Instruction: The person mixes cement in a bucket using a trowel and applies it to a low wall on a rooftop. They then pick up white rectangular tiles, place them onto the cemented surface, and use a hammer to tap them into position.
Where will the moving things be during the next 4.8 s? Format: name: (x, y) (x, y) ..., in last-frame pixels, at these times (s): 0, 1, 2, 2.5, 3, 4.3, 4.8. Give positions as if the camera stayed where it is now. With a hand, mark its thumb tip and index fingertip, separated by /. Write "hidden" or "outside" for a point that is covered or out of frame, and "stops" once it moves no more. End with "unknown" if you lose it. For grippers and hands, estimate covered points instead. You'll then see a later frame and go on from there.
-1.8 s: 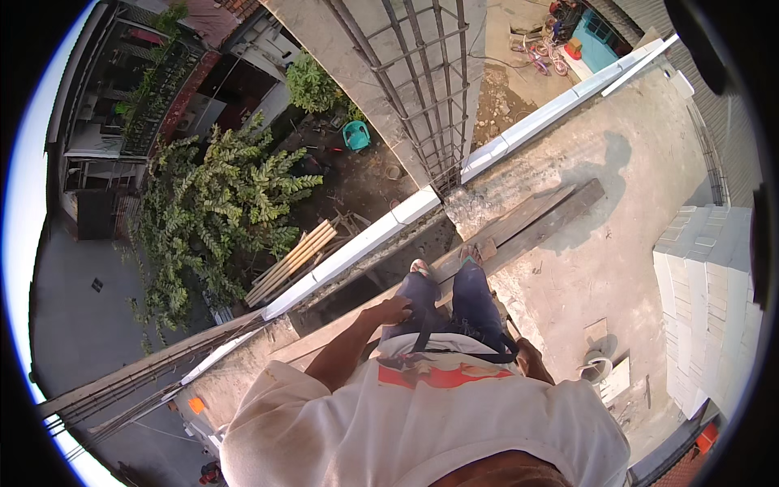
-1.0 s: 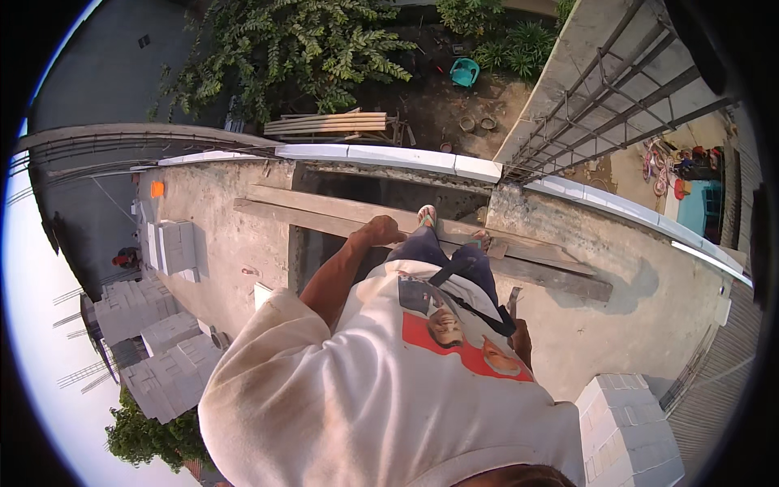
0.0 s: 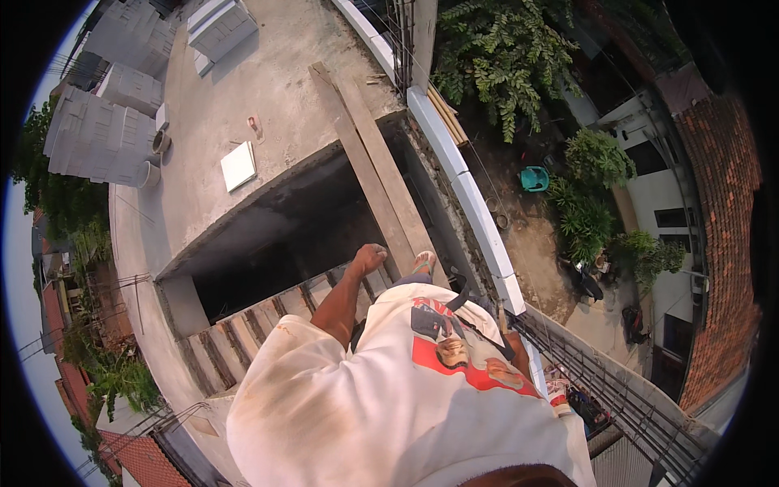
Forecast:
wooden-handled claw hammer: hidden (427, 172) (277, 129) (291, 114) (291, 130) (271, 86) (258, 45)
left hand: (384, 254)/(384, 253) (354, 181)/(355, 189) (291, 115)/(291, 115) (304, 102)/(300, 102) (302, 118)/(300, 119) (281, 81)/(278, 84) (271, 64)/(268, 68)
right hand: (501, 335)/(501, 340) (425, 187)/(437, 187) (429, 108)/(438, 107) (413, 152)/(421, 152) (414, 207)/(416, 209) (379, 65)/(384, 64) (360, 46)/(365, 50)

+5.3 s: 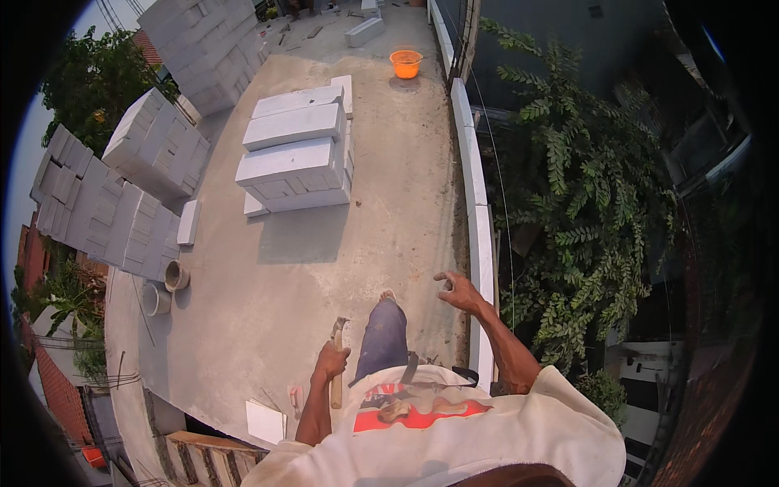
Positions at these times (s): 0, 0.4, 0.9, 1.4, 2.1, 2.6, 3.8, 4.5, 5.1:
wooden-handled claw hammer: (337, 359) (407, 235) (474, 202) (449, 113) (397, 103) (389, 97) (406, 21) (421, 5) outside
left hand: (351, 350)/(346, 350) (418, 216)/(412, 201) (391, 119)/(390, 120) (357, 104)/(367, 112) (356, 53)/(352, 60) (356, 54)/(352, 61) (362, 10)/(360, 11) (370, 1)/(371, 2) outside
right hand: (442, 296)/(441, 280) (415, 188)/(403, 199) (474, 180)/(475, 180) (438, 98)/(439, 100) (394, 88)/(395, 93) (382, 83)/(384, 85) (399, 14)/(400, 17) (416, 0)/(417, 1) outside

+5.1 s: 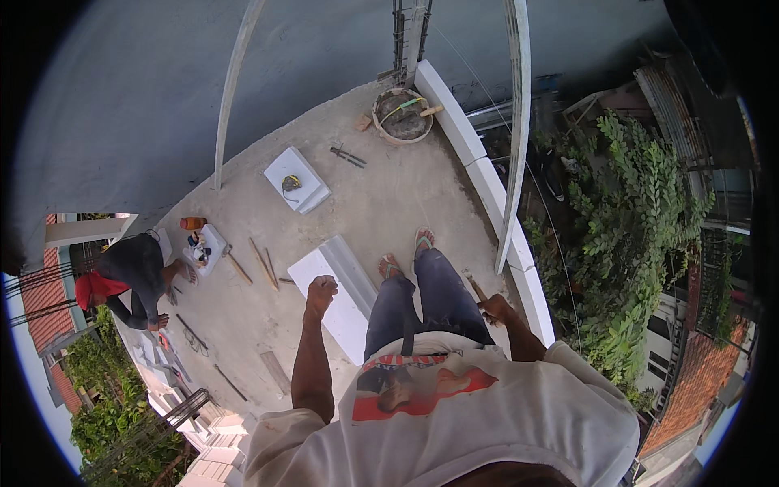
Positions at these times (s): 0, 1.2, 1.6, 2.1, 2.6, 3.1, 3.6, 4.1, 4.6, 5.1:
wooden-handled claw hammer: (482, 298) (426, 178) (426, 178) (426, 178) (426, 178) (426, 178) hidden hidden hidden hidden
wooden-handled metal trowel: (417, 116) (417, 116) (413, 114) (413, 111) (412, 102) (408, 121) (395, 127) (409, 121) (405, 126) (405, 114)
left hand: (334, 283)/(336, 282) (378, 108)/(376, 94) (383, 98)/(377, 96) (384, 98)/(380, 103) stops
right hand: (476, 305)/(483, 311) (434, 170)/(435, 163) (428, 116)/(428, 113) (432, 111)/(435, 110) (430, 108)/(432, 105) (424, 128)/(429, 124) (399, 132)/(403, 136) (420, 119)/(417, 129) (414, 131)/(422, 135) (421, 124)/(421, 119)

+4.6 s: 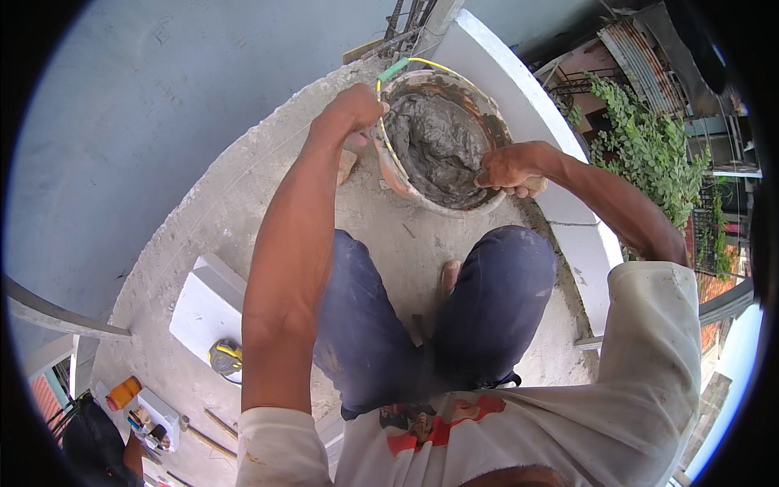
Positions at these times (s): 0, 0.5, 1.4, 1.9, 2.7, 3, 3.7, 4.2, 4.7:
wooden-handled metal trowel: (477, 173) (459, 137) (500, 147) (464, 154) (509, 131) (482, 144) (505, 213) (517, 187) (554, 215)
right hand: (483, 176)/(505, 188) (487, 154)/(484, 141) (530, 156)/(520, 149) (490, 163)/(491, 160) (538, 146)/(534, 142) (503, 163)/(504, 159) (517, 252)/(521, 242) (532, 215)/(524, 231) (571, 243)/(578, 253)

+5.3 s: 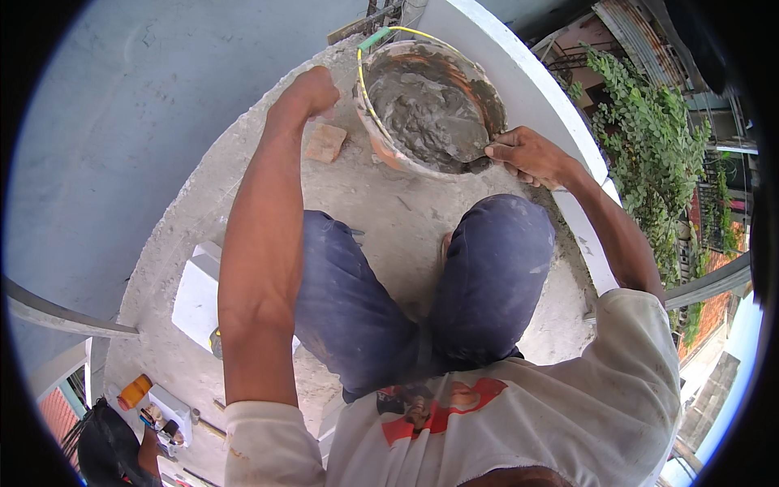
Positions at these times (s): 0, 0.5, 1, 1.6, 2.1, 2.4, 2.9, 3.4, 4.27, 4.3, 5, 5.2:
wooden-handled metal trowel: (472, 146) (481, 145) (481, 138) (493, 5) (520, 44) (539, 92) (530, 70) (509, 44) (550, 90) (550, 94) (466, 105) (470, 118)
left hand: (331, 95)/(326, 98) (317, 101)/(314, 102) (325, 103)/(318, 110) (332, 105)/(321, 104) (331, 105)/(323, 102) (335, 106)/(325, 107) (332, 107)/(321, 104) (322, 106)/(318, 101) (345, 103)/(335, 96) (342, 104)/(333, 96) (325, 104)/(318, 102) (331, 104)/(321, 103)
right hand: (489, 151)/(507, 168) (496, 171)/(497, 165) (495, 166)/(496, 171) (509, 38)/(509, 41) (542, 89)/(543, 59) (545, 146)/(553, 113) (537, 99)/(539, 114) (521, 56)/(528, 84) (560, 108)/(562, 135) (560, 114)/(561, 141) (497, 120)/(505, 116) (485, 126)/(496, 120)

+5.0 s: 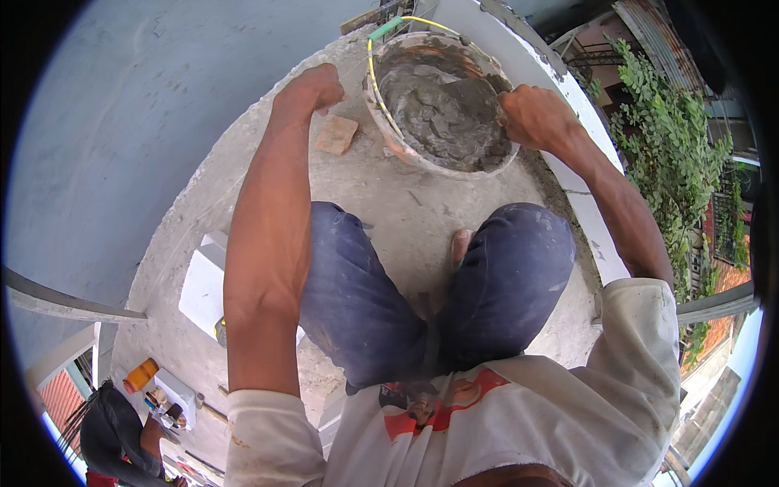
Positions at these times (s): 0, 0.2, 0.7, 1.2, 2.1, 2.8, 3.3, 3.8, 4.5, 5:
wooden-handled metal trowel: (482, 100) (486, 114) (482, 130) (535, 116) (560, 101) (593, 143) (522, 144) (474, 147) stops
yellow and black tape measure: (220, 331) (220, 331) (220, 331) (220, 331) (220, 331) (220, 331) (220, 331) (230, 329) (288, 379) (288, 379)
short white rectangular block: (203, 293) (203, 293) (203, 293) (203, 293) (203, 293) (203, 293) (203, 293) (203, 293) (203, 293) (241, 305)
left hand: (336, 95)/(329, 92) (343, 94)/(333, 94) (339, 100)/(330, 104) (342, 102)/(337, 106) (345, 100)/(345, 99) (338, 93)/(329, 98) (348, 29)/(343, 17) (252, 316)/(216, 317) (217, 345)/(229, 336) (235, 325)/(238, 321)
right hand: (514, 118)/(523, 113) (502, 124)/(513, 117) (505, 161)/(509, 163) (557, 155)/(551, 163) (560, 162)/(572, 129) (595, 204)/(605, 172) (539, 159)/(540, 136) (500, 177)/(467, 156) (293, 199)/(313, 192) (246, 283)/(260, 257)

